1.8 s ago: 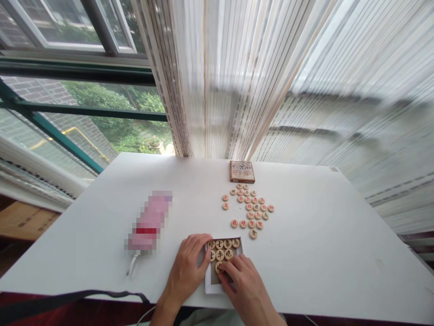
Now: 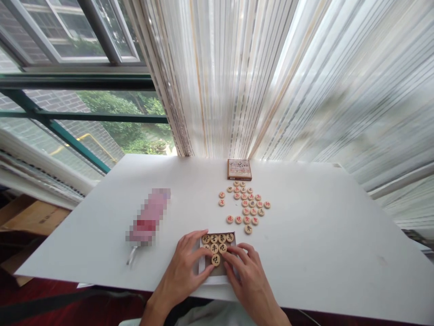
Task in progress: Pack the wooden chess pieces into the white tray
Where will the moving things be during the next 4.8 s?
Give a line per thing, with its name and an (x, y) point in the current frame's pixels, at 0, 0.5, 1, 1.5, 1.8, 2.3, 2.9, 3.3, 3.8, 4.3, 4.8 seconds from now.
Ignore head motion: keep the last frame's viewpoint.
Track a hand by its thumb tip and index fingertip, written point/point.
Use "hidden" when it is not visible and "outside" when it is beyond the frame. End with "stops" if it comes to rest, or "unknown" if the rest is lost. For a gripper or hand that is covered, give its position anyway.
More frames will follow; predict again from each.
left hand: (208, 262)/(213, 255) (207, 263)/(211, 258) (208, 262)/(211, 257) (207, 262)/(211, 257) (207, 262)/(211, 251) (250, 205)/(250, 203) (256, 203)/(253, 206) (256, 204)/(253, 205) (255, 204)/(253, 205) (256, 203)/(254, 203) (248, 204)/(245, 202)
right hand: (231, 263)/(221, 253) (228, 266)/(219, 259) (228, 266)/(219, 258) (227, 266)/(219, 258) (233, 264)/(224, 257) (272, 249)/(267, 241) (279, 249)/(273, 243) stops

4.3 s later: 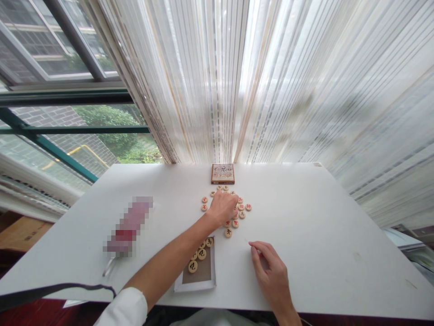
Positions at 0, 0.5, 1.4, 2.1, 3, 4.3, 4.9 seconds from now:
round wooden chess piece with black character: (236, 205) (226, 203) (193, 221) (191, 219) (203, 240) (221, 247) (219, 246)
left hand: (236, 206)/(234, 206) (226, 207)/(224, 205) (195, 225)/(197, 218) (192, 223)/(192, 217) (206, 246)/(205, 236) (186, 243)/(197, 233) (193, 243)/(199, 234)
right hand: (255, 250)/(250, 245) (253, 250)/(248, 245) (247, 252)/(244, 245) (245, 223)/(233, 214) (207, 240)/(207, 232) (219, 253)/(219, 242) (224, 248)/(218, 242)

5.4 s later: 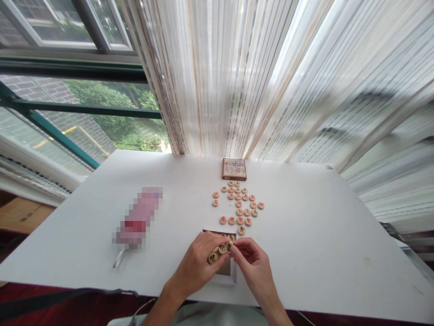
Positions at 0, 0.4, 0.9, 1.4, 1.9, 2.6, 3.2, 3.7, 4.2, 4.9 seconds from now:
round wooden chess piece with black character: (229, 245) (227, 247) (233, 241) (240, 245) (243, 249) (241, 251) (218, 255) (202, 235) (204, 238) (205, 243)
left hand: (226, 254)/(231, 243) (225, 256)/(232, 243) (202, 242)/(207, 232) (216, 261)/(219, 234) (212, 255)/(217, 235) (210, 258)/(214, 245) (220, 256)/(220, 249) (203, 241)/(205, 227) (203, 244)/(204, 233) (203, 247)/(204, 240)
right hand: (232, 248)/(232, 246) (231, 249)/(230, 245) (233, 246)/(234, 237) (240, 248)/(242, 242) (244, 251)/(244, 244) (241, 259)/(242, 244) (226, 265)/(219, 252) (242, 248)/(237, 243) stops

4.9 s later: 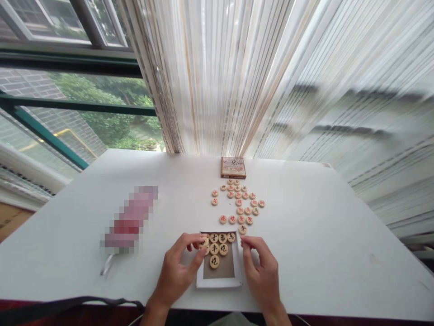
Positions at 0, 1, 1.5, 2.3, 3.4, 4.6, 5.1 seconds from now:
round wooden chess piece with black character: (204, 243) (204, 264) stops
left hand: (202, 247)/(203, 240) (204, 270)/(206, 267) (203, 267)/(207, 270) (201, 267)/(207, 266) (196, 256)/(199, 238) (200, 258)/(203, 239) (197, 251)/(202, 237)
right hand: (246, 245)/(241, 241) (225, 271)/(216, 266) (224, 270)/(214, 267) (225, 270)/(212, 262) (224, 274)/(211, 268) (227, 267)/(215, 262) (235, 257)/(225, 250)

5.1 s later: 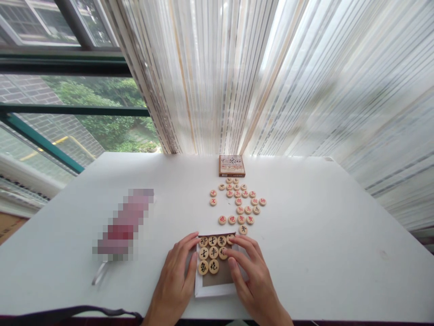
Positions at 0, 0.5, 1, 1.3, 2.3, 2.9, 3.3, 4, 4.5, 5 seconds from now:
left hand: (194, 255)/(200, 241) (197, 248)/(202, 235) (209, 179)/(214, 176) (200, 178)/(201, 179) (202, 183)/(205, 186) (214, 193)/(222, 186) (214, 194)/(223, 187) (213, 195)/(221, 190) (210, 192)/(218, 190) (211, 193)/(218, 193)
right hand: (235, 260)/(224, 253) (242, 256)/(232, 253) (256, 199)/(251, 197) (263, 197)/(258, 199) (252, 227)/(246, 225) (263, 201)/(258, 200) (272, 192)/(267, 192) (265, 213)/(260, 213) (261, 214)/(258, 210) (265, 219)/(263, 215)

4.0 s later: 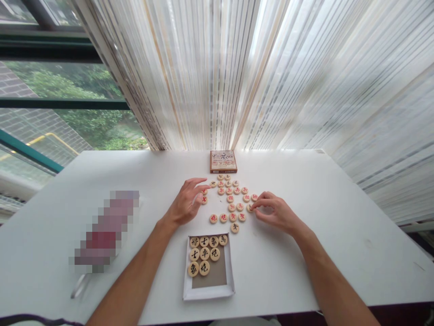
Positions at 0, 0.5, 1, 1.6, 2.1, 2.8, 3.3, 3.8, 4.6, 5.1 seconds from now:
round wooden chess piece with black character: (250, 208) (252, 211) (254, 213) (224, 199) (217, 210) (218, 212) (223, 209) (220, 207) (222, 211) (219, 217)
left hand: (203, 194)/(211, 188) (199, 192)/(208, 188) (201, 192)/(208, 192) (219, 201)/(220, 198) (213, 212)/(214, 206) (216, 217)/(217, 209) (205, 230)/(206, 229) (205, 237)/(207, 236) (207, 233)/(210, 233) (207, 233)/(210, 232)
right hand: (257, 210)/(252, 211) (252, 211)/(250, 208) (257, 216)/(254, 213) (225, 208)/(225, 199) (218, 216)/(215, 206) (221, 217)/(216, 211) (224, 213)/(221, 208) (222, 212)/(220, 207) (220, 218)/(219, 211) (217, 222)/(217, 217)

